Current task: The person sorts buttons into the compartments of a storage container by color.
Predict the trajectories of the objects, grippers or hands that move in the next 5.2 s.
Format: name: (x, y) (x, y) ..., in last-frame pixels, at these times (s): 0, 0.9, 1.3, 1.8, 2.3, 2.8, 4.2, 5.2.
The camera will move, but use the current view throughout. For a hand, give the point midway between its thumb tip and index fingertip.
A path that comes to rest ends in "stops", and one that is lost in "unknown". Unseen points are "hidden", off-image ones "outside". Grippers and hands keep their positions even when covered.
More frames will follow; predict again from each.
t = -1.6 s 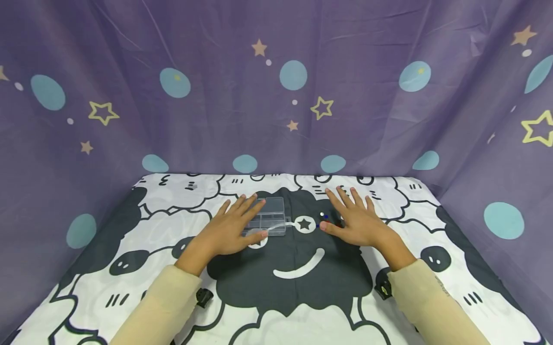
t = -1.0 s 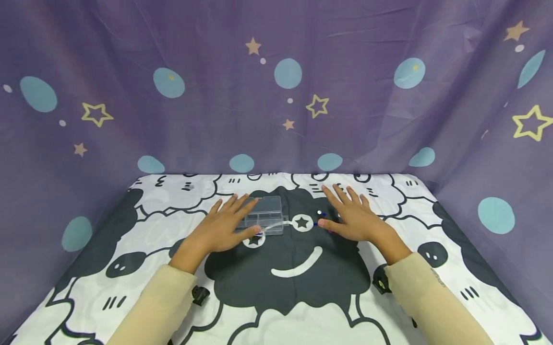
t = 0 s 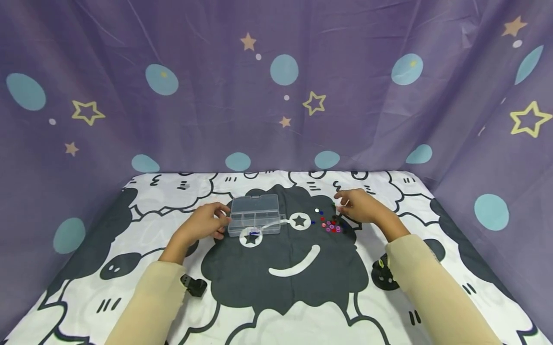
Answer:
dark blue button: (341, 223) (341, 223) (342, 224) (339, 219) (323, 213) (302, 210) (259, 214) (251, 219)
right hand: (330, 204) (339, 225) (339, 226) (337, 220) (319, 212) (297, 209) (254, 213) (246, 213)

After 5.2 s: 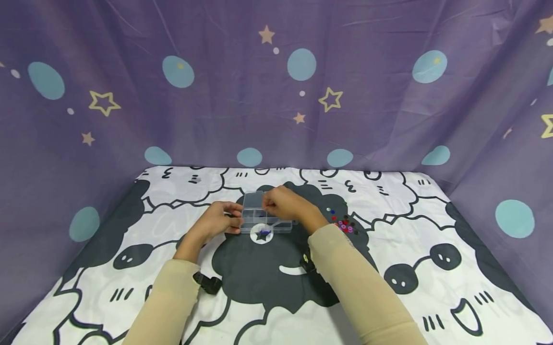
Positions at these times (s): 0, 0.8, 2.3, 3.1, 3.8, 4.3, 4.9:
dark blue button: (333, 212) (333, 212) (333, 212) (334, 211) (329, 205) (313, 203) (292, 202)
right hand: (258, 210) (303, 197) (327, 213) (330, 213) (324, 207) (309, 203) (288, 202)

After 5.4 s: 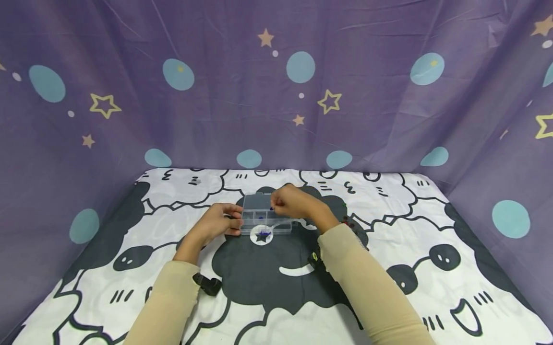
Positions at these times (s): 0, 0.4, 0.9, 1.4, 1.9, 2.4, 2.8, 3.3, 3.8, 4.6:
dark blue button: (272, 208) (263, 216) stops
right hand: (268, 208) (260, 214) (262, 211) (279, 207) (295, 209) (309, 210) (314, 214) (317, 219) (317, 222) (318, 224)

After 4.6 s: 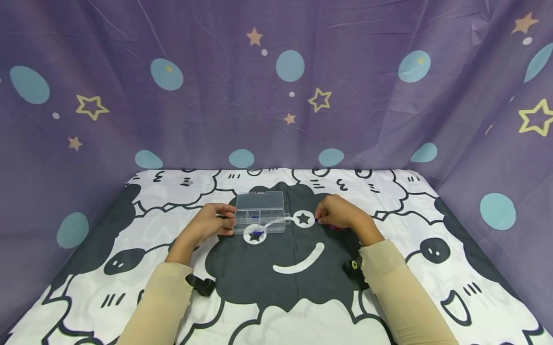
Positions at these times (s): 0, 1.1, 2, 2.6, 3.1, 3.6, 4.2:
dark blue button: (316, 220) (316, 218) (297, 203) (268, 203) (255, 210) (254, 217) hidden
right hand: (311, 222) (310, 218) (291, 204) (261, 203) (248, 210) (257, 207) (292, 200)

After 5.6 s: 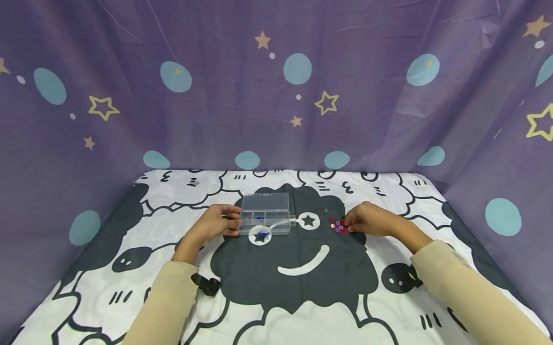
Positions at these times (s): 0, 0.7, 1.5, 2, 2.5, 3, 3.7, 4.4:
pink button: (347, 230) (347, 229) (344, 223) (328, 221) (312, 218) (297, 215) (283, 214) (284, 219)
right hand: (341, 230) (341, 231) (341, 224) (323, 221) (307, 220) (292, 216) (279, 214) (294, 213)

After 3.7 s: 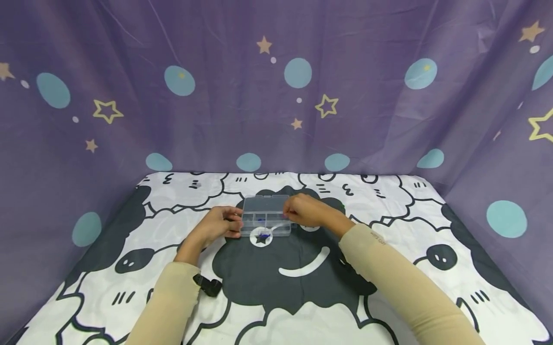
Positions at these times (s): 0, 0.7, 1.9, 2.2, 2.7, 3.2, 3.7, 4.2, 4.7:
pink button: (338, 225) (338, 225) (338, 225) (337, 223) (336, 222) (329, 216) (319, 209) (300, 209) (286, 215)
right hand: (280, 215) (294, 214) (334, 224) (332, 224) (332, 223) (324, 217) (312, 212) (293, 211) (279, 214)

